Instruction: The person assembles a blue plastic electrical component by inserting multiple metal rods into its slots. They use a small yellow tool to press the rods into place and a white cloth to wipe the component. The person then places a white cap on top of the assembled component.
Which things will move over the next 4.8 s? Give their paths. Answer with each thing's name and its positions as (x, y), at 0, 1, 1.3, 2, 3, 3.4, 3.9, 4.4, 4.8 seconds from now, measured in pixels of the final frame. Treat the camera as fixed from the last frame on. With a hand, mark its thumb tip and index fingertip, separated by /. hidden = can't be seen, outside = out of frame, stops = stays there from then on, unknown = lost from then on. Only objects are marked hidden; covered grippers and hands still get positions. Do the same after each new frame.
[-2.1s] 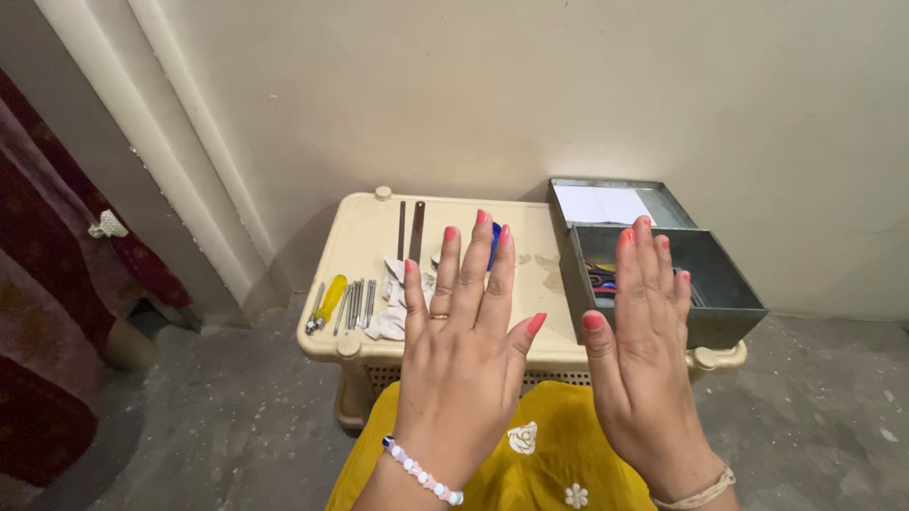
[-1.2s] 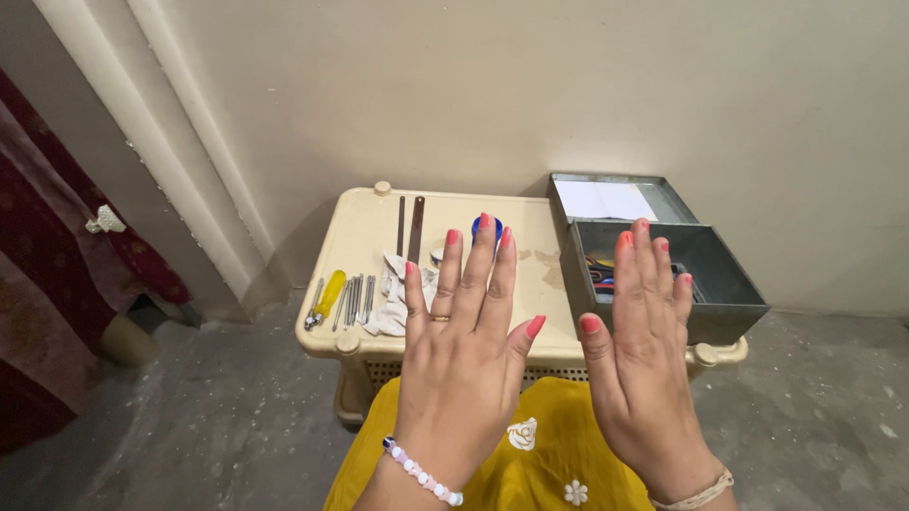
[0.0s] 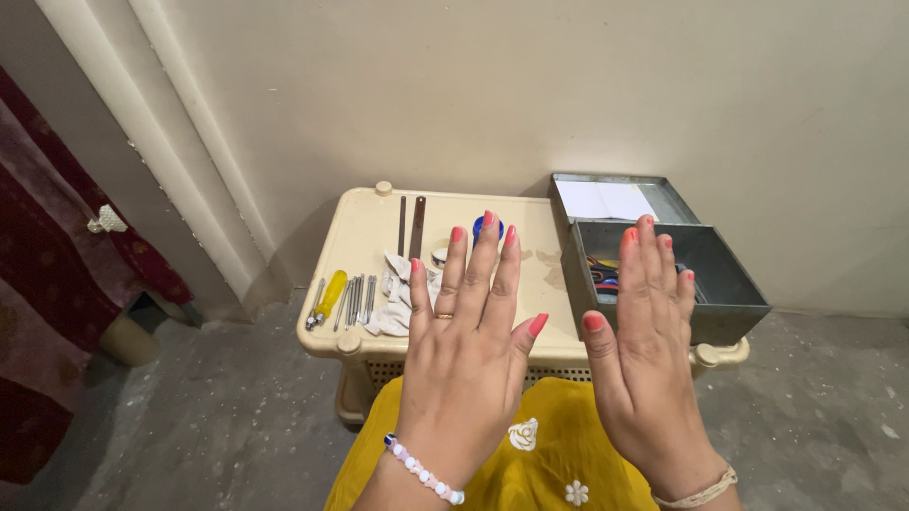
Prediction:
left hand: (538, 319)/(506, 232) (521, 315)/(499, 240) (512, 311)/(498, 242) (507, 296)/(504, 239) (490, 280)/(484, 251) (485, 277)/(477, 252) (483, 286)/(474, 264) stops
right hand: (591, 315)/(634, 232) (585, 310)/(613, 237) (581, 305)/(595, 242) (557, 291)/(563, 247) (528, 290)/(531, 264) (517, 280)/(516, 258) (498, 265)/(497, 247) (487, 264)/(491, 237) (489, 263)/(489, 236)

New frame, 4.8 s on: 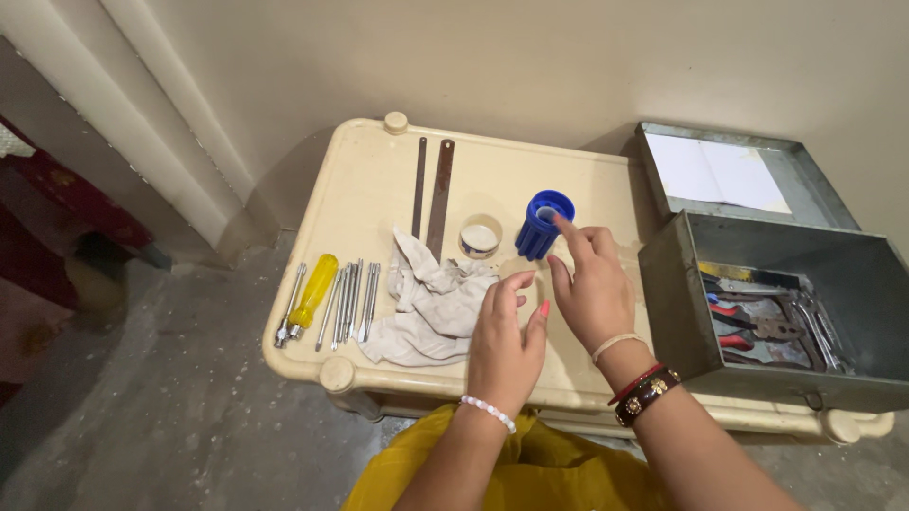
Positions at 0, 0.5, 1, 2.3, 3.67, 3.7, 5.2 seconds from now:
blue plastic slotted holder: (544, 224) (559, 261) (579, 307) (577, 308) (572, 312) (572, 311) (558, 312)
clear round cap with white top: (480, 236) (480, 236) (480, 236) (475, 240) (652, 267) (649, 274) (604, 330)
left hand: (542, 311)/(528, 276) (552, 317)/(534, 279) (555, 337)/(543, 283) (466, 311)/(450, 280) (551, 341)/(539, 296) (552, 342)/(540, 297) (480, 329)/(474, 298)
right hand: (551, 260)/(556, 220) (567, 275)/(571, 268) (591, 331)/(594, 321) (487, 290)/(473, 268) (642, 334)/(633, 293) (641, 340)/(633, 299) (496, 365)/(497, 342)

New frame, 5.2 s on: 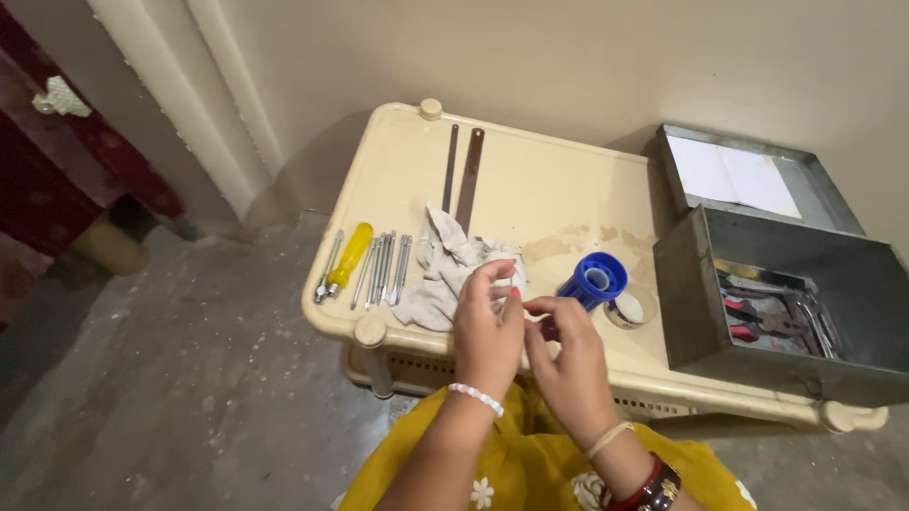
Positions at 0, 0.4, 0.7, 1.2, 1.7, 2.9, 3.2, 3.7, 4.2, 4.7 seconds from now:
yellow screwdriver handle: (351, 255) (351, 255) (351, 255) (351, 255) (344, 256) (553, 260) (613, 261) (638, 274) (621, 276) (607, 280)
left hand: (514, 294)/(510, 265) (407, 295)/(396, 271) (366, 297)/(340, 278) (320, 303)/(311, 294) (318, 305)/(313, 295) (526, 288)/(529, 252) (583, 290)/(587, 253) (604, 338)/(608, 267) (595, 333)/(597, 265) (593, 335)/(597, 266)
right hand: (529, 326)/(531, 306) (424, 315)/(415, 303) (378, 312)/(372, 300) (324, 306)/(309, 277) (336, 312)/(327, 294) (573, 268)/(576, 233) (637, 268)/(648, 232) (667, 274)/(677, 241) (646, 273)/(662, 251) (616, 283)/(628, 263)

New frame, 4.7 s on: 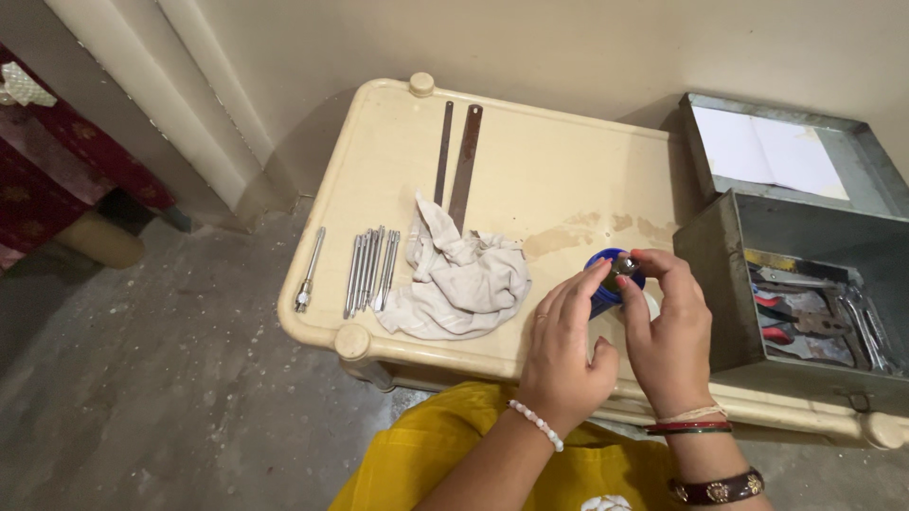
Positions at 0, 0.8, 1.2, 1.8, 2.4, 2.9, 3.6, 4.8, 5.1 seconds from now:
metal extension rod with socket end: (311, 270) (311, 270) (311, 270) (311, 270) (311, 270) (314, 263) (413, 221) (704, 255) (685, 259)
left hand: (598, 340)/(603, 264) (586, 335)/(598, 266) (550, 298)/(542, 261) (443, 284)/(422, 255) (290, 301)/(272, 273) (303, 298)/(291, 287) (375, 263)/(371, 250) (607, 345)/(605, 283) (596, 354)/(602, 282)
right hand: (625, 280)/(640, 258) (619, 286)/(626, 266) (571, 287)/(573, 274) (473, 308)/(470, 295) (344, 319)/(335, 302) (344, 327)/(331, 307) (448, 279)/(454, 243) (692, 260)/(693, 246) (666, 263)/(663, 268)

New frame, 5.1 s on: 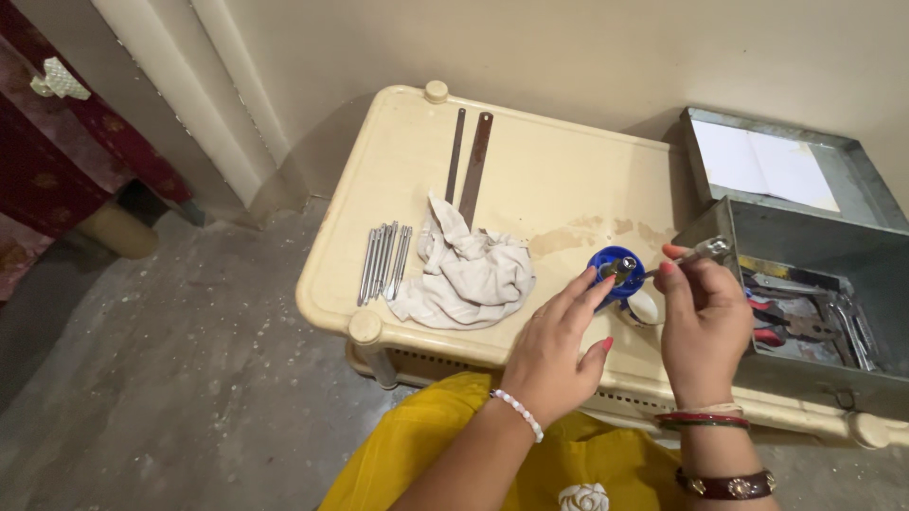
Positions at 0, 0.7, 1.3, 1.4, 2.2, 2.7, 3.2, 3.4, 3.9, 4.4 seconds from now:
metal extension rod with socket end: (686, 261) (672, 256) (653, 267) (655, 265) (648, 275) stops
left hand: (600, 348)/(608, 279) (600, 349)/(608, 282) (598, 351)/(605, 282) (598, 351)/(605, 282) (594, 347)/(600, 280) (547, 301)/(544, 269) (467, 284)/(457, 264) (423, 281)/(409, 265) (389, 289)/(372, 268) (385, 292)/(366, 270)
right hand: (668, 263)/(665, 269) (652, 266)/(656, 255) (636, 277)/(644, 270) (635, 277)/(644, 271) (632, 275)/(654, 252) (554, 285)/(558, 275) (483, 301)/(483, 284) (440, 299)/(436, 285) (404, 288)/(395, 271) (411, 299)/(392, 276)

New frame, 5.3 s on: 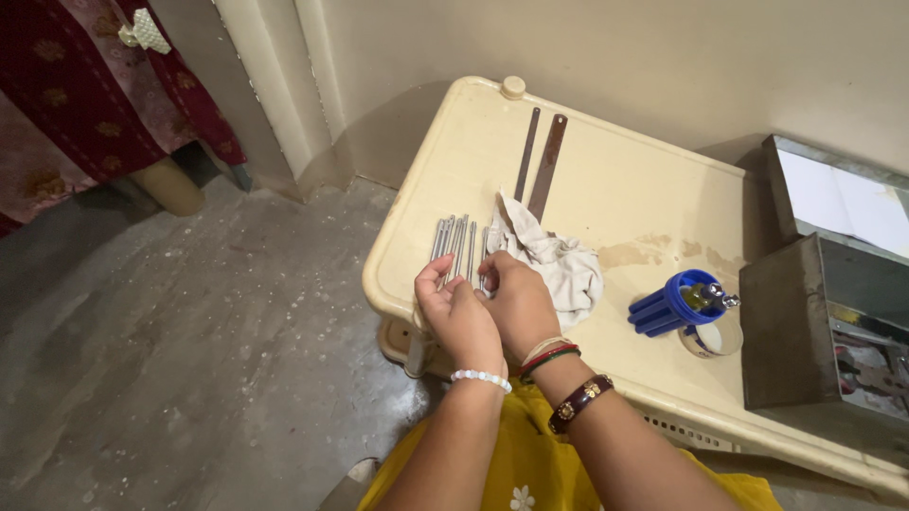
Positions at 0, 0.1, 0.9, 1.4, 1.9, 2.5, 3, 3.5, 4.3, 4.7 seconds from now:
blue plastic slotted holder: (676, 304) (676, 304) (676, 304) (676, 304) (676, 304) (676, 304) (676, 304) (676, 304) (683, 309) (689, 319)
thin metal screwdriver bit: (483, 255) (483, 256) (493, 267) (547, 282) (616, 290) (670, 305) (691, 314) (775, 309) (776, 316) (759, 325)
left hand: (465, 287)/(450, 261) (464, 284)/(450, 259) (476, 284)/(468, 260) (514, 292)/(507, 259) (607, 300)/(598, 286) (643, 319)/(638, 320) (661, 333)/(663, 341) (681, 340)/(677, 338) (665, 370)/(721, 318) (656, 370)/(706, 335)
right hand: (475, 294)/(488, 275) (480, 291)/(487, 264) (512, 295)/(520, 293) (597, 293)/(584, 282) (684, 299)/(657, 286) (704, 315)/(689, 298) (722, 315)/(702, 308) (843, 310)/(827, 297) (825, 309)/(814, 294) (810, 313)/(797, 297)

